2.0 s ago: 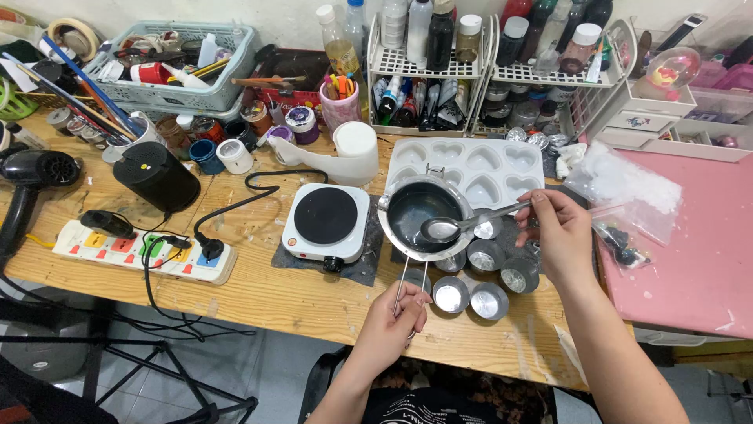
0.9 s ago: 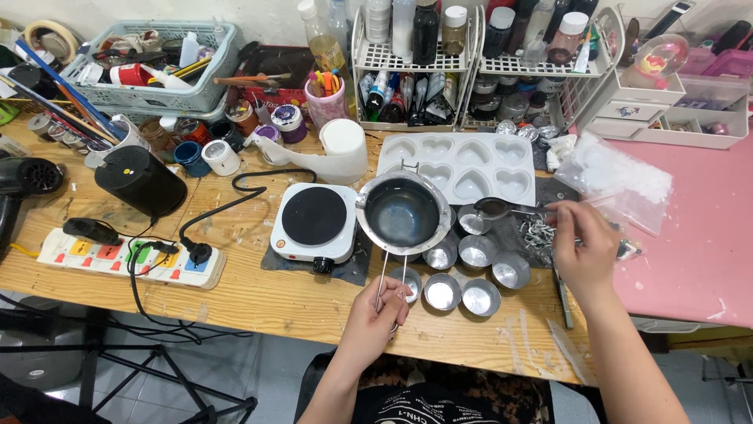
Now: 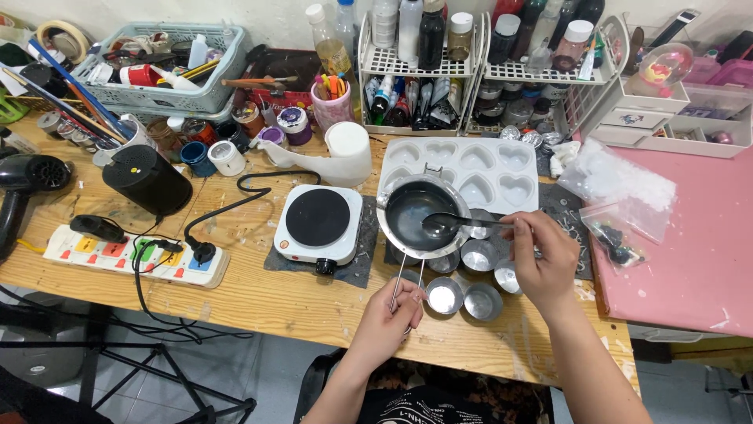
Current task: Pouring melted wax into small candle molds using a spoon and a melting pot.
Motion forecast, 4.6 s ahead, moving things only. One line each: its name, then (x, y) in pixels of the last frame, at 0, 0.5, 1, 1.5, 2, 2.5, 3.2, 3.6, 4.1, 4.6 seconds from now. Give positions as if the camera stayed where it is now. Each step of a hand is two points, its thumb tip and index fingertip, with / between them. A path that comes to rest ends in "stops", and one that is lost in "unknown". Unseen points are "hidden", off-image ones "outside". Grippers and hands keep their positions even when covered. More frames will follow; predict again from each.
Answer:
steel melting pot with wire handle: (422, 217) (423, 218) (416, 213) (416, 216) (420, 218) (401, 219) (344, 222) (352, 221) (359, 225) (369, 227)
metal spoon: (471, 221) (476, 220) (532, 210) (526, 214) (488, 210) (443, 226) (460, 221) (451, 234) (459, 210) (413, 230)
left hand: (418, 297)/(425, 299) (419, 298)/(425, 299) (413, 293)/(419, 296) (413, 295)/(419, 295) (414, 297)/(420, 300) (398, 302)/(405, 303) (354, 303)/(362, 306) (360, 304)/(367, 308) (366, 306)/(373, 310) (374, 309)/(381, 313)
right hand: (517, 220)/(508, 220) (539, 197)/(524, 201) (599, 198)/(582, 202) (558, 215)/(552, 215) (558, 212)/(543, 209) (498, 198)/(484, 204) (518, 194)/(504, 201) (486, 228)/(479, 226) (529, 212)/(517, 208) (458, 214)/(448, 216)

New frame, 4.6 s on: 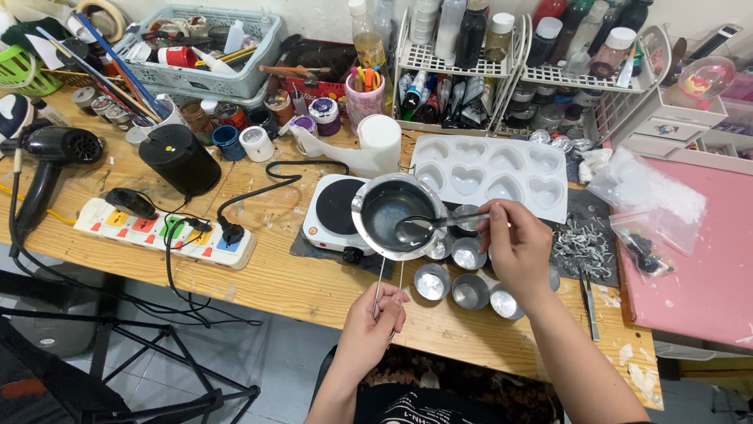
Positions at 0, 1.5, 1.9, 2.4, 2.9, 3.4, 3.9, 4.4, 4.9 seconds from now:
steel melting pot with wire handle: (399, 217) (374, 214) (383, 217) (410, 222) (423, 224) (414, 219) (406, 215) (411, 217) (435, 224)
metal spoon: (445, 221) (477, 230) (502, 206) (461, 228) (467, 234) (506, 232) (516, 235) (524, 226) (491, 229)
left hand: (400, 298)/(406, 302) (379, 295)/(386, 298) (386, 298)/(392, 301) (405, 307)/(411, 308) (416, 307)/(420, 311) (410, 302)/(415, 304) (403, 295)/(410, 299) (409, 297)/(414, 302) (426, 308)/(431, 309)
right hand: (492, 209)/(481, 210) (509, 232)/(500, 229) (576, 214)/(561, 211) (504, 224)/(494, 221) (529, 210)/(512, 214) (578, 209)/(562, 212) (565, 227)/(554, 227) (590, 228)/(575, 227) (542, 232)/(531, 230)

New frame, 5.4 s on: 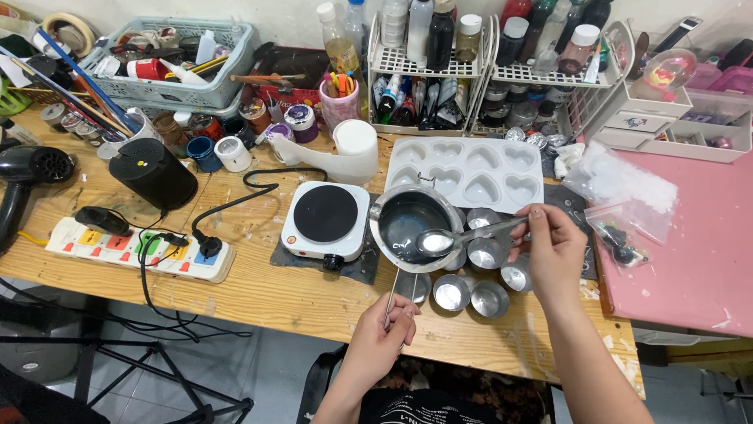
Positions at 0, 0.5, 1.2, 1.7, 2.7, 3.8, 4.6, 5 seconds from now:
steel melting pot with wire handle: (415, 228) (410, 228) (417, 228) (439, 229) (435, 228) (446, 232) (434, 215) (417, 212)
metal spoon: (469, 234) (515, 234) (537, 240) (498, 229) (538, 241) (490, 247) (471, 239) (457, 235)
small round metal candle mold: (516, 273) (516, 273) (516, 273) (516, 273) (516, 273) (516, 273) (532, 277) (529, 244)
left hand: (411, 314)/(416, 314) (407, 309)/(413, 311) (412, 310)/(417, 311) (431, 311)/(434, 313) (426, 310)/(431, 311) (430, 312)/(436, 317) (416, 298)/(423, 304) (402, 293)/(410, 299)
right hand: (535, 210)/(519, 215) (588, 215)/(572, 219) (594, 244)/(581, 246) (549, 235)/(537, 232) (616, 227)/(599, 229) (541, 264)/(523, 252) (529, 302)/(529, 251) (523, 267)/(538, 222)

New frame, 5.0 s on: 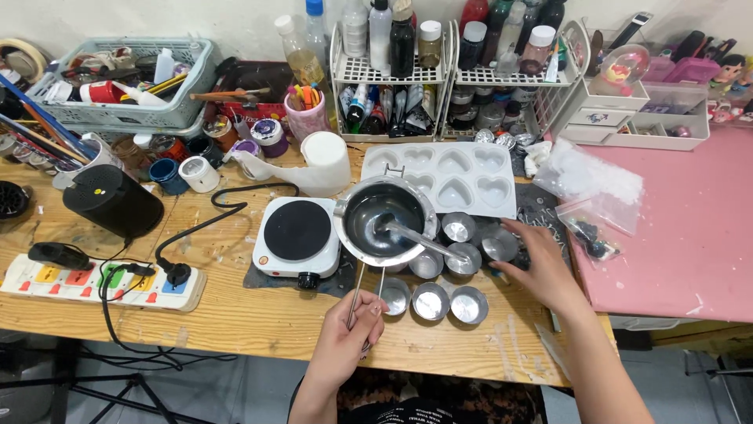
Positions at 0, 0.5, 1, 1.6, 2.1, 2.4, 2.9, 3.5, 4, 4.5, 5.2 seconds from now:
steel melting pot with wire handle: (385, 221) (390, 223) (423, 232) (444, 229) (443, 221) (434, 219) (433, 222) (443, 224) (444, 224) (435, 222) (425, 225)
metal spoon: (426, 241) (431, 244) (453, 242) (482, 236) (519, 226) (545, 230) (544, 233) (493, 230) (497, 229) (544, 227) (553, 224)
left hand: (376, 305)/(384, 310) (384, 308)/(391, 313) (413, 315)/(419, 322) (436, 309)/(440, 314) (439, 303)/(443, 306) (434, 299)/(437, 301) (434, 302)/(436, 304) (440, 306)/(444, 309) (442, 303)/(444, 308) (434, 300)/(438, 304) (422, 304)/(428, 308)
right hand: (495, 267)/(505, 221) (492, 269)/(507, 221) (499, 239)/(491, 238) (543, 212)/(530, 221) (590, 206)/(575, 214) (613, 214)/(597, 223) (579, 236)/(572, 234) (535, 221)/(528, 220) (560, 204)/(545, 213) (610, 206)/(594, 216) (597, 222)/(591, 224)

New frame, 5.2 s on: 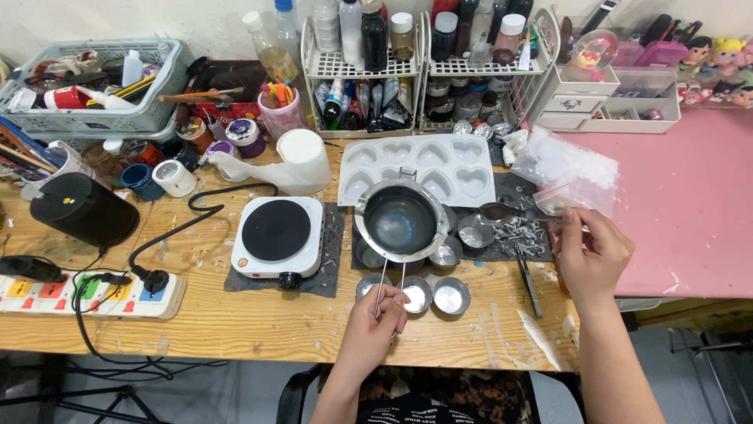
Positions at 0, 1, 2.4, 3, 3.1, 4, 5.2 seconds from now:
steel melting pot with wire handle: (401, 220) (347, 249) (315, 254) (319, 260) (319, 259) (293, 258) (329, 254)
metal spoon: (526, 213) (393, 248) (419, 261) (362, 256) (364, 258) (407, 260) (402, 241)
left hand: (401, 300)/(407, 303) (352, 337)/(358, 336) (321, 348)/(330, 347) (327, 354)/(334, 353) (327, 354)/(334, 353) (307, 350)/(316, 350) (335, 346)/(344, 347)
right hand: (568, 209)/(563, 211) (439, 211)/(430, 224) (466, 240)/(458, 243) (400, 239)/(393, 240) (398, 236)/(393, 239) (454, 219)/(446, 231) (464, 232)/(453, 233)

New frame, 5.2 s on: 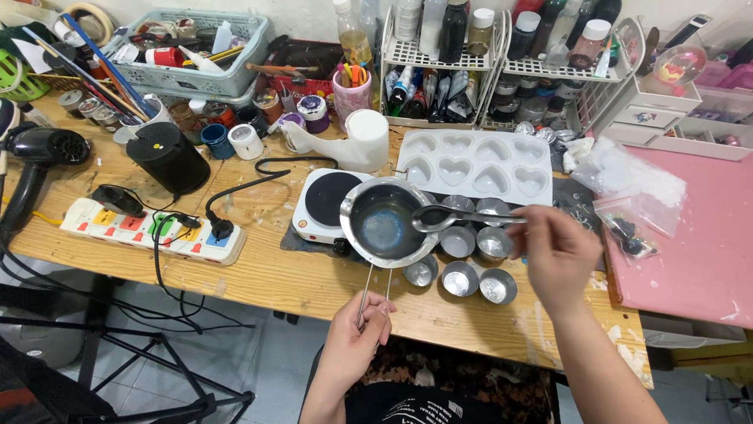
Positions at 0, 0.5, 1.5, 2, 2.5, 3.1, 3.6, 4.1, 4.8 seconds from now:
steel melting pot with wire handle: (389, 223) (411, 222) (404, 219) (408, 221) (422, 226) (426, 226) (405, 216) (410, 218) (442, 226)
metal spoon: (466, 217) (451, 232) (504, 256) (495, 261) (502, 226) (482, 236) (507, 252) (516, 247) (483, 235)
left hand: (385, 308)/(392, 311) (405, 310)/(408, 310) (400, 301)/(405, 304) (404, 303)/(408, 306) (413, 310)/(417, 310) (416, 309)/(418, 310) (402, 297)/(406, 301) (406, 300)/(409, 303) (428, 310)/(433, 311)
right hand: (532, 214)/(518, 214) (505, 200)/(494, 212) (556, 233)/(546, 239) (524, 267)/(523, 265) (564, 231)/(551, 232) (545, 206)/(530, 217) (566, 225)/(554, 232) (580, 234)/(569, 236) (536, 217)/(526, 220)

